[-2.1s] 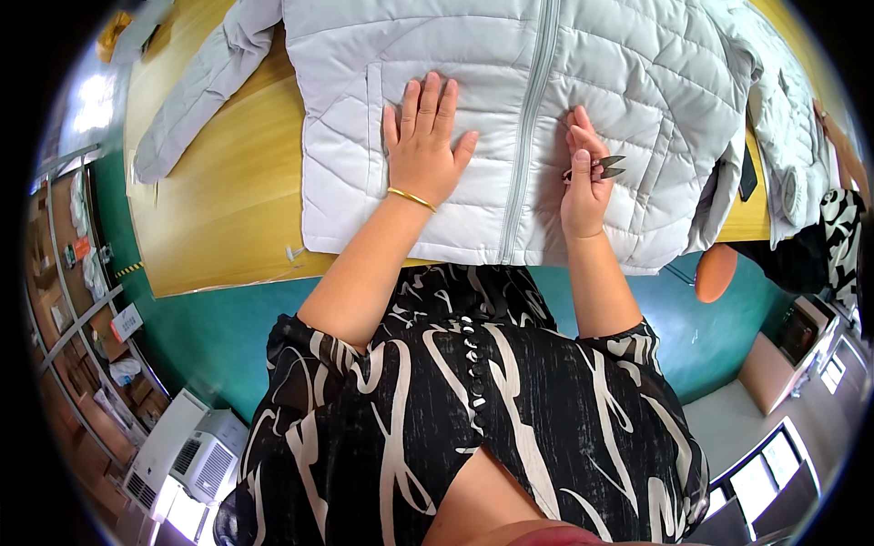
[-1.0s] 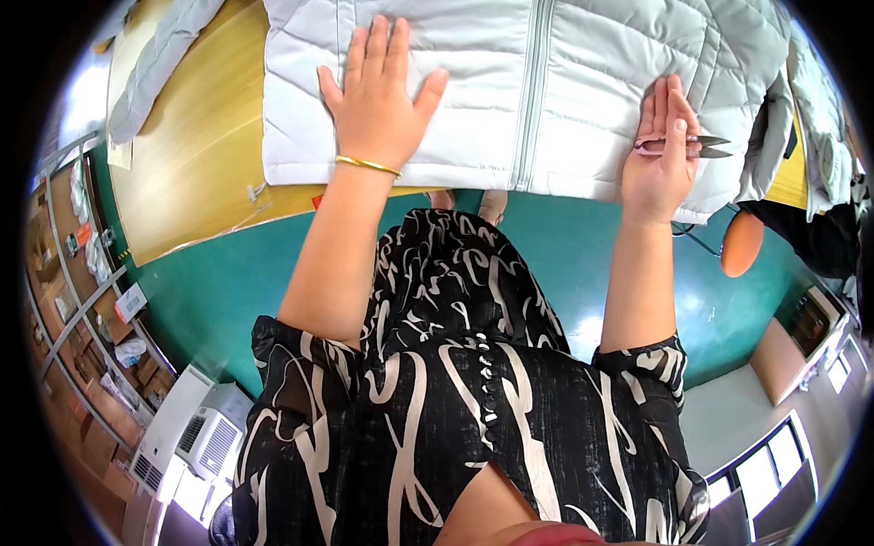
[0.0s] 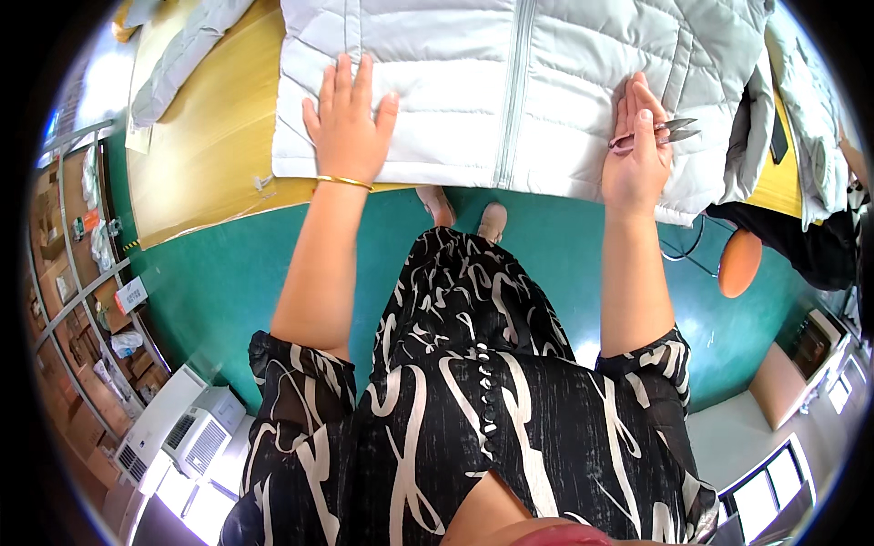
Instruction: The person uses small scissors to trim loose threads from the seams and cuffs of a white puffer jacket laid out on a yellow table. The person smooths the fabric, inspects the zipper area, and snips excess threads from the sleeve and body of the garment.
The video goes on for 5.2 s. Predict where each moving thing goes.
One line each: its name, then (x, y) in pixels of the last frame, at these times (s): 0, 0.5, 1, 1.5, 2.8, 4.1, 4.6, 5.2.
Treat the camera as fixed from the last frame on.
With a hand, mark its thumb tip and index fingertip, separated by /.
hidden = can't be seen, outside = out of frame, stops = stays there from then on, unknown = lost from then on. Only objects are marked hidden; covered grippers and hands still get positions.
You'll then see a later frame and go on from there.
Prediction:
small thread scissors: (660, 132) (585, 81) (613, 3) outside hidden hidden hidden hidden
left hand: (395, 97)/(370, 59) (510, 105)/(505, 47) (529, 3)/outside outside unknown
right hand: (648, 110)/(637, 83) (567, 68)/(553, 44) outside outside unknown

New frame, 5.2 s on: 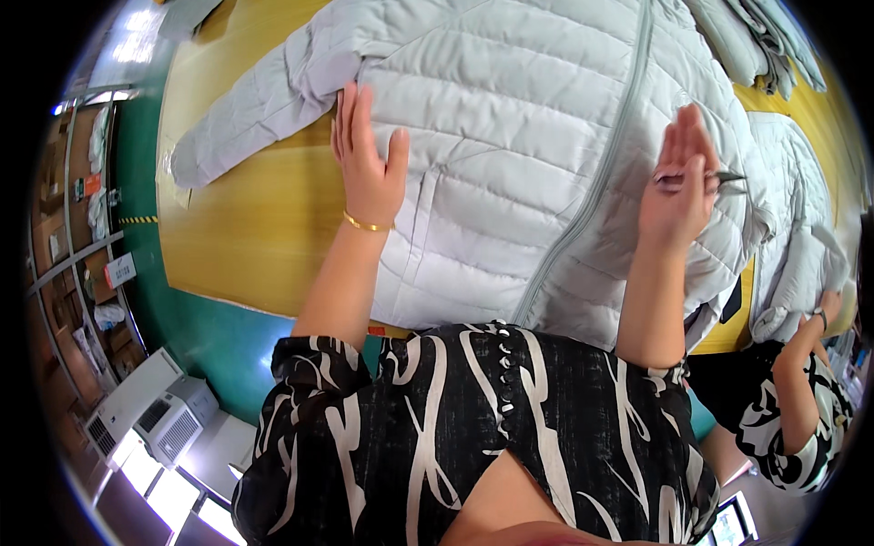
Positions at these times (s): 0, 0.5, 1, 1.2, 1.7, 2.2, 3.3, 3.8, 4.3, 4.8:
white puffer jacket: (574, 157) (570, 165) (575, 180) (576, 182) (569, 195) (587, 177) (602, 199) (592, 201) (624, 228) (630, 223)
small thread scissors: (707, 179) (657, 199) (663, 187) (662, 183) (672, 198) (569, 252) (678, 303) (627, 266) (674, 342) (691, 350)
left hand: (406, 126)/(370, 88) (380, 161)/(378, 187) (397, 231)/(392, 246) (397, 244)/(401, 258) (399, 280)/(414, 272) (392, 255)/(394, 231) (520, 262)/(543, 240) (532, 229)/(532, 217) (584, 314)/(591, 284) (586, 341)/(578, 326)
right hand: (694, 155)/(693, 127) (642, 182)/(636, 155) (650, 169)/(643, 148) (651, 165)/(645, 146) (657, 182)/(651, 161) (548, 248)/(537, 233) (667, 285)/(668, 273) (603, 260)/(606, 256) (655, 339)/(654, 318) (686, 341)/(686, 339)

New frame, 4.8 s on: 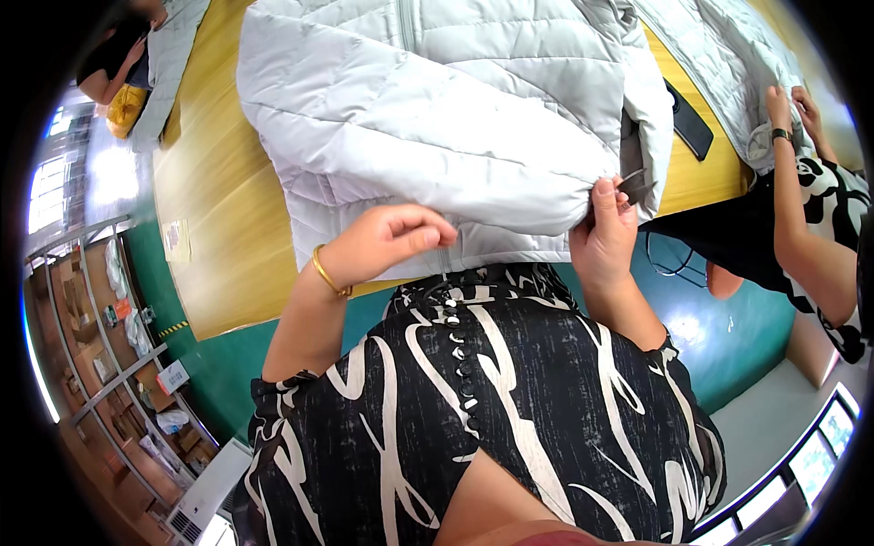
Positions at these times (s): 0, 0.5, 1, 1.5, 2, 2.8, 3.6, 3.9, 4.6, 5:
white puffer jacket: (444, 102) (439, 113) (468, 110) (484, 113) (457, 96) (461, 98) (445, 102) (460, 98) (461, 94) (481, 89)
small thread scissors: (623, 191) (649, 215) (652, 211) (625, 253) (554, 239) (627, 226) (613, 229) (625, 247) (607, 244) (721, 262)
left hand: (436, 236)/(450, 232) (361, 148)/(383, 131) (364, 125)/(376, 108) (419, 180)/(451, 188) (533, 219)/(523, 152) (524, 202)/(515, 180) (529, 241)/(563, 158) (540, 239)/(590, 163) (535, 238)/(560, 200) (549, 236)/(551, 212)
right hand: (606, 182)/(602, 179) (635, 213)/(629, 184) (626, 216)/(621, 215) (588, 250)/(599, 200) (533, 244)/(517, 199) (547, 214)/(552, 199) (543, 254)/(544, 222) (560, 235)/(570, 233) (547, 243)/(559, 237) (687, 258)/(684, 262)

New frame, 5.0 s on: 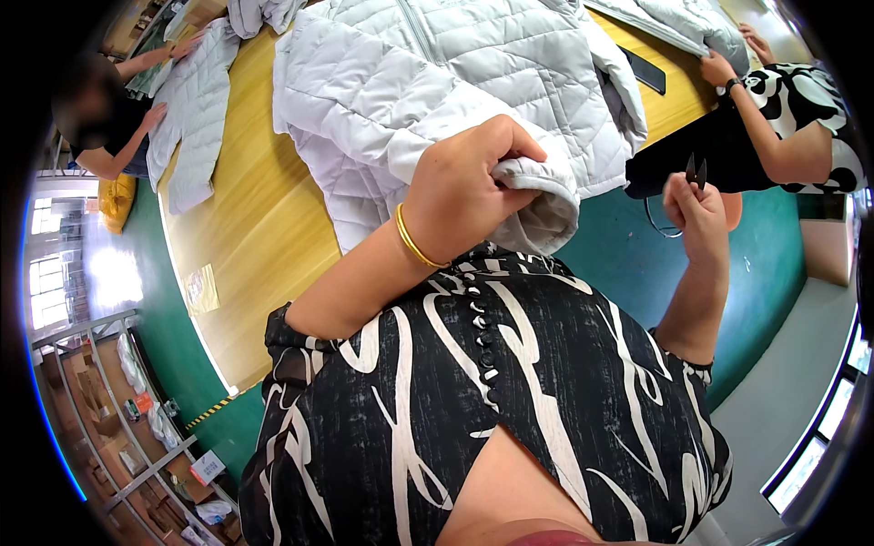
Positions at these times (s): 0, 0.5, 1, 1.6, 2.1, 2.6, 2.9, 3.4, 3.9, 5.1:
white puffer jacket: (448, 96) (442, 96) (440, 99) (442, 94) (440, 86) (428, 90) (442, 99) (427, 92) (411, 119) (420, 117)
small thread scissors: (696, 175) (605, 173) (642, 156) (683, 156) (606, 119) (632, 66) (696, 112) (605, 91) (483, 160) (569, 122)
left hand: (536, 186)/(529, 160) (536, 183)/(530, 157) (531, 177)/(523, 158) (530, 161)/(522, 148) (560, 166)/(529, 137) (580, 118)/(568, 99) (606, 79)/(582, 71) (555, 162)/(535, 139) (416, 183)/(427, 175) (491, 156)/(490, 156)
right hand: (666, 185)/(666, 191) (553, 180)/(550, 165) (584, 154)/(581, 148) (659, 153)/(654, 150) (557, 130)/(568, 130) (592, 94)/(600, 94) (677, 116)/(676, 126) (555, 127)/(560, 108) (447, 197)/(459, 179) (513, 135)/(516, 131)

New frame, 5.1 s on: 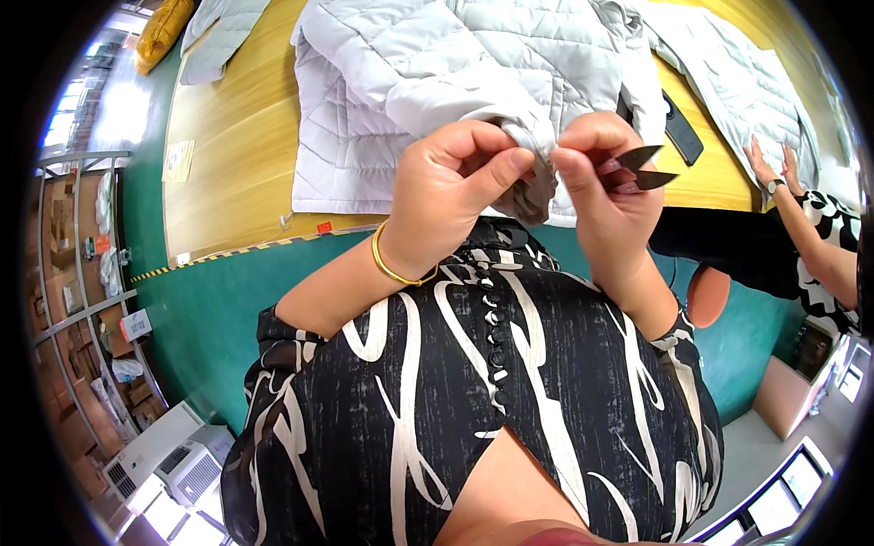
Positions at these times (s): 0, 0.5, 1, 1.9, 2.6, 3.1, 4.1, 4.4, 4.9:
white puffer jacket: (471, 75) (472, 70) (472, 71) (466, 60) (478, 50) (452, 66) (443, 60) (439, 60) (421, 66)
small thread scissors: (631, 171) (647, 144) (618, 152) (620, 142) (593, 168) (652, 209) (596, 157) (521, 174) (465, 180)
left hand: (521, 158)/(521, 156) (523, 154)/(522, 153) (495, 125)/(501, 129) (468, 109)/(487, 102) (491, 121)/(489, 99) (153, 260)/(154, 254) (410, 133)/(398, 118) (409, 109)/(409, 84) (361, 91)/(381, 59)
right hand: (560, 149)/(565, 146) (578, 131)/(587, 136) (546, 150)/(554, 148) (574, 150)/(582, 158) (551, 162)/(556, 147) (636, 196)/(650, 189) (571, 142)/(565, 135) (482, 164)/(484, 150) (416, 170)/(440, 131)

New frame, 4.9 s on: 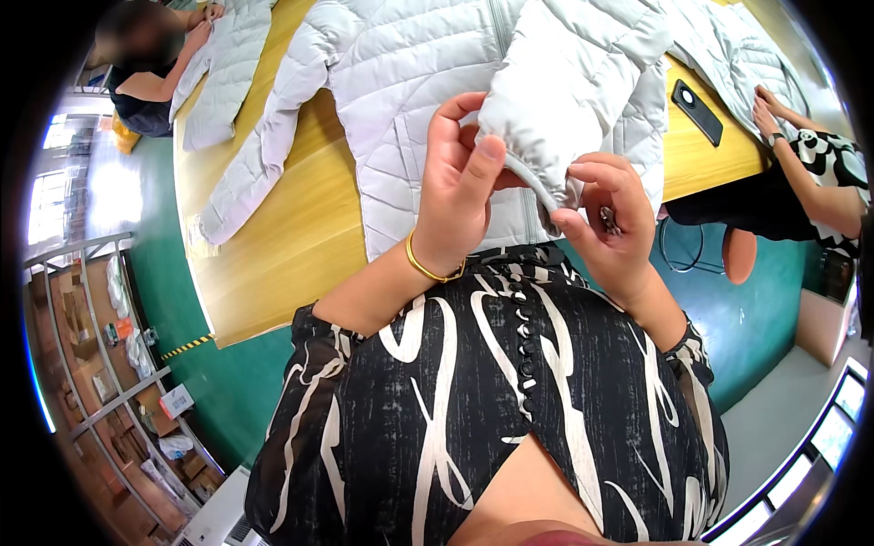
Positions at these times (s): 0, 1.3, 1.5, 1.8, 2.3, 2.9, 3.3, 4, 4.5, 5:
white puffer jacket: (492, 96) (506, 86) (491, 77) (457, 96) (422, 108) (424, 103) (428, 103) (425, 102) (427, 111) (423, 138)
small thread scissors: (609, 221) (652, 197) (664, 151) (633, 133) (637, 170) (654, 144) (658, 152) (624, 160) (692, 144) (674, 256)
left hand: (497, 137)/(483, 95) (594, 218)/(591, 149) (602, 178)/(584, 133) (580, 150)/(570, 175) (489, 107)/(516, 136) (464, 111)/(508, 116) (464, 115)/(506, 120) (491, 124)/(508, 152) (479, 141)/(522, 162) (507, 112)/(561, 124)
right hand: (552, 215)/(576, 174) (614, 179)/(614, 154) (634, 153)/(615, 146) (595, 140)/(577, 141) (596, 187)/(596, 190) (630, 156)/(613, 181) (633, 165)/(611, 185) (598, 183)/(576, 178) (680, 142)/(648, 124) (665, 245)/(653, 243)

